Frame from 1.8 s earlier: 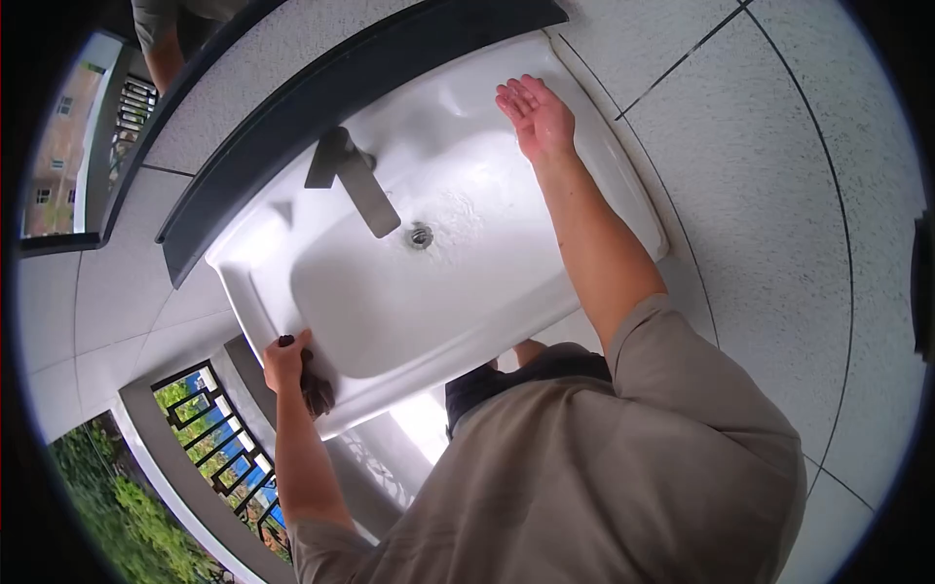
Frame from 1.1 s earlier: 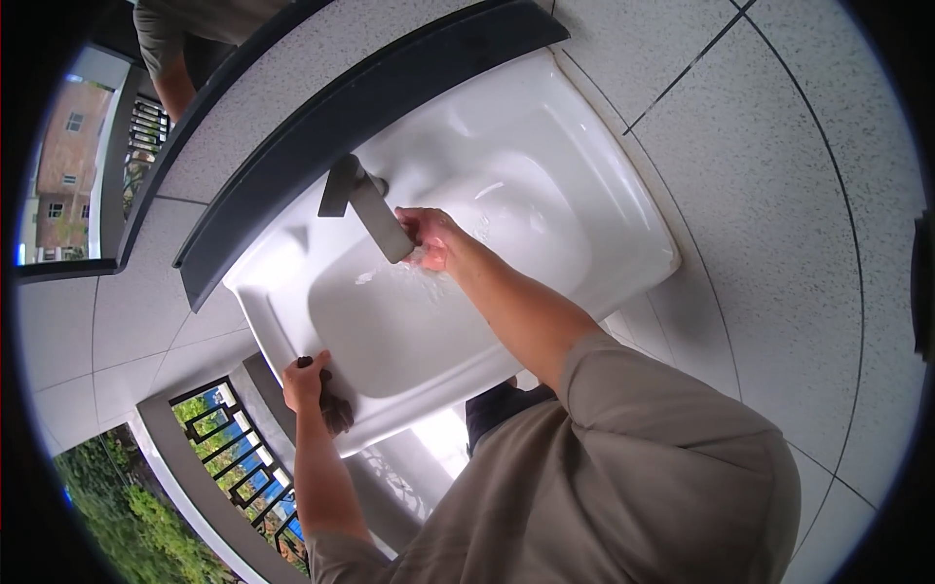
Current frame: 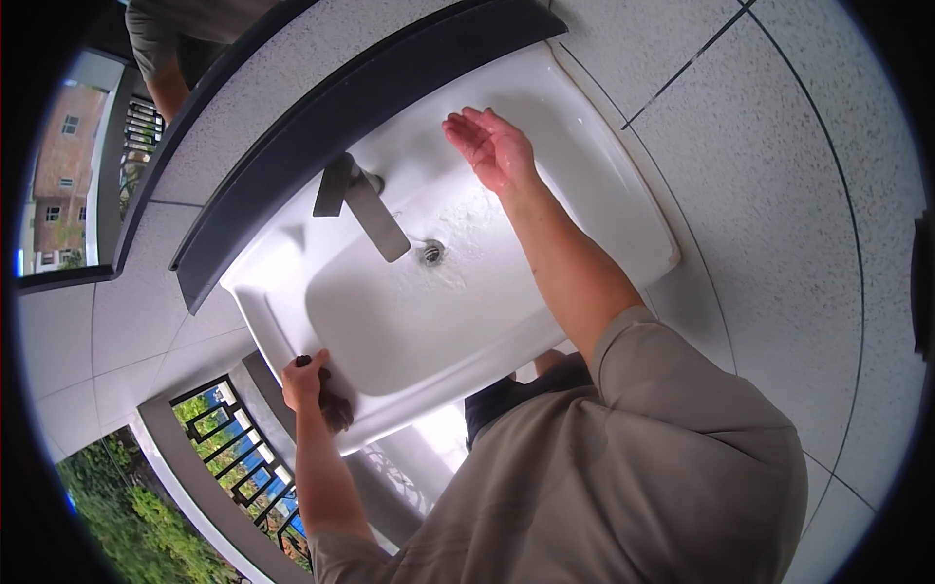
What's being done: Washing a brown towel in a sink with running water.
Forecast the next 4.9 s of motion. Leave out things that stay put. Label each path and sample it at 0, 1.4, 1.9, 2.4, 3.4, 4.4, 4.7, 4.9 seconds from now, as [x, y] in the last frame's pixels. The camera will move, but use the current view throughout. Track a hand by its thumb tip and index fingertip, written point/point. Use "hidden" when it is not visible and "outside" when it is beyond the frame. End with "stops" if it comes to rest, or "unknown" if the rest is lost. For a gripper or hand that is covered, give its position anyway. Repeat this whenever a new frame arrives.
right hand: [494, 113]/[474, 120] [401, 222]/[396, 240] [569, 112]/[556, 115] [503, 251]/[501, 206] [423, 196]/[413, 218] [391, 227]/[390, 240] [478, 171]/[474, 183] [530, 213]/[529, 213]

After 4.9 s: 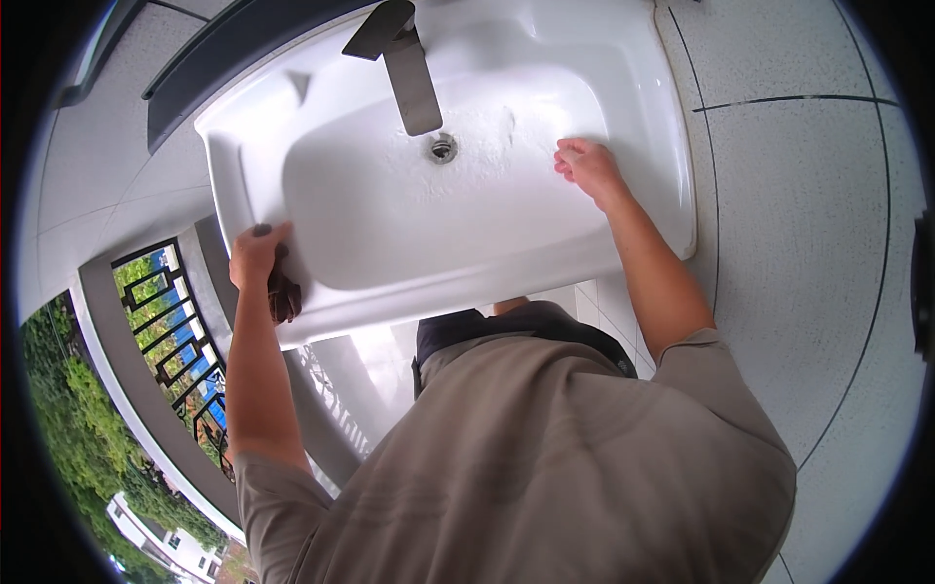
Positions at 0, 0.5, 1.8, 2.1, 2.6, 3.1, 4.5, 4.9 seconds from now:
right hand: [560, 146]/[556, 146] [483, 166]/[487, 133] [524, 159]/[523, 119] [524, 161]/[516, 117] [499, 157]/[500, 111] [489, 155]/[483, 110] [542, 202]/[542, 167] [539, 193]/[541, 159]

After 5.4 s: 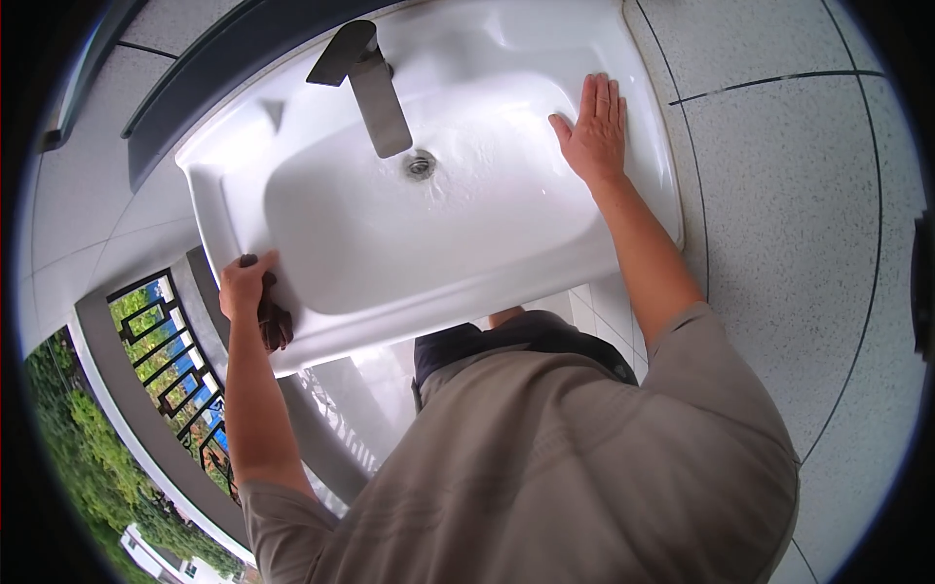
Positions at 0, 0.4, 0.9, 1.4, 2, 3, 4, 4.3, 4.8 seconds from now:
brown towel: [273, 318] [273, 320] [273, 318] [279, 311] [282, 313] [292, 313] [294, 303] stops
right hand: [548, 121]/[576, 81] [501, 102]/[517, 64] [508, 71]/[549, 31] [470, 95]/[502, 47] [314, 201]/[295, 166] [279, 111]/[299, 107] [261, 121]/[279, 130] [245, 155]/[264, 157] [221, 225]/[203, 189]

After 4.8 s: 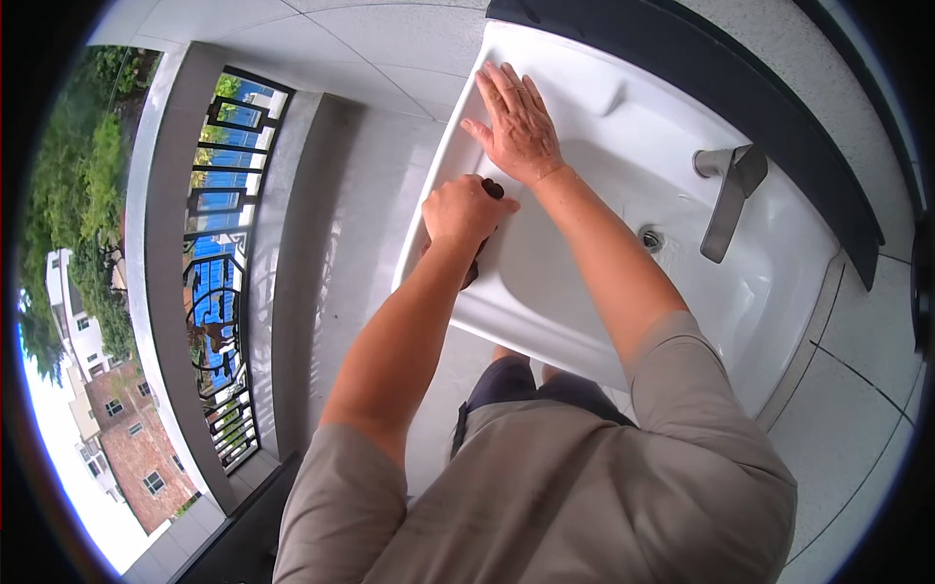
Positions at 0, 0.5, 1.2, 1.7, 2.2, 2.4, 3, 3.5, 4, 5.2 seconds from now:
brown towel: [476, 254] [470, 254] [459, 254] stops
right hand: [470, 120]/[485, 74] [572, 149]/[609, 126] [673, 206]/[693, 192] [650, 258]/[662, 237] [645, 239]/[642, 228] [643, 205]/[648, 207] [503, 260]/[511, 257] [547, 191]/[555, 195] [529, 204]/[537, 206] [544, 258]/[548, 255]

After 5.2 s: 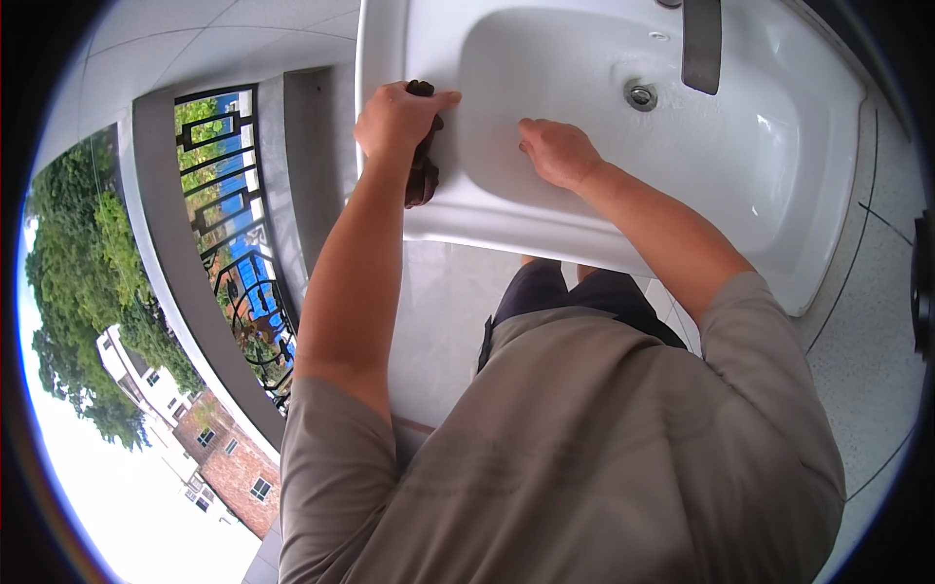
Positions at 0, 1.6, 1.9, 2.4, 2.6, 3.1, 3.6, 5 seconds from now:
right hand: [527, 146]/[532, 142] [646, 165]/[647, 141] [563, 155]/[555, 126] [565, 146]/[556, 118] [536, 95]/[551, 89] [552, 71]/[556, 67] [551, 72]/[554, 68] [551, 66]/[563, 67]

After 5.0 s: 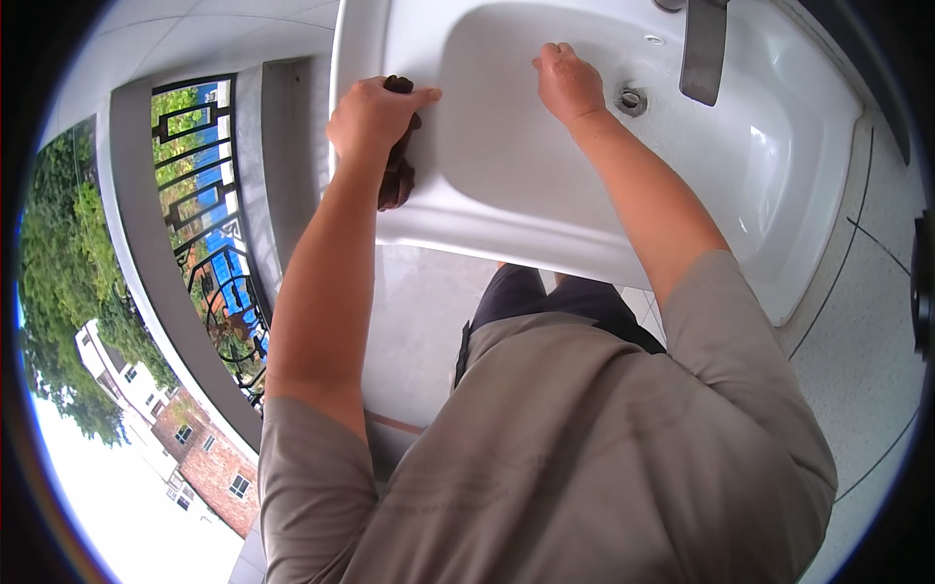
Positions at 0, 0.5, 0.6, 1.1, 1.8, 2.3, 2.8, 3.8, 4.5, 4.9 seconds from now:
brown towel: [397, 165] [398, 160] [396, 165] [395, 161] [394, 161] [391, 166] [389, 167] [380, 171] [377, 169] [493, 137]
left hand: [438, 96]/[408, 105] [437, 95]/[405, 107] [432, 96]/[402, 108] [437, 92]/[407, 103] [436, 92]/[406, 103] [432, 96]/[403, 105] [425, 95]/[397, 105] [422, 97]/[388, 99] [414, 94]/[385, 99] [526, 52]/[498, 71]
right hand: [536, 62]/[548, 63] [549, 57]/[560, 57] [533, 80]/[534, 76] [535, 59]/[540, 57] [510, 126]/[517, 123] [564, 157]/[564, 146] [560, 63]/[568, 48] [647, 90]/[659, 55] [652, 167]/[676, 130] [611, 26]/[578, 41]

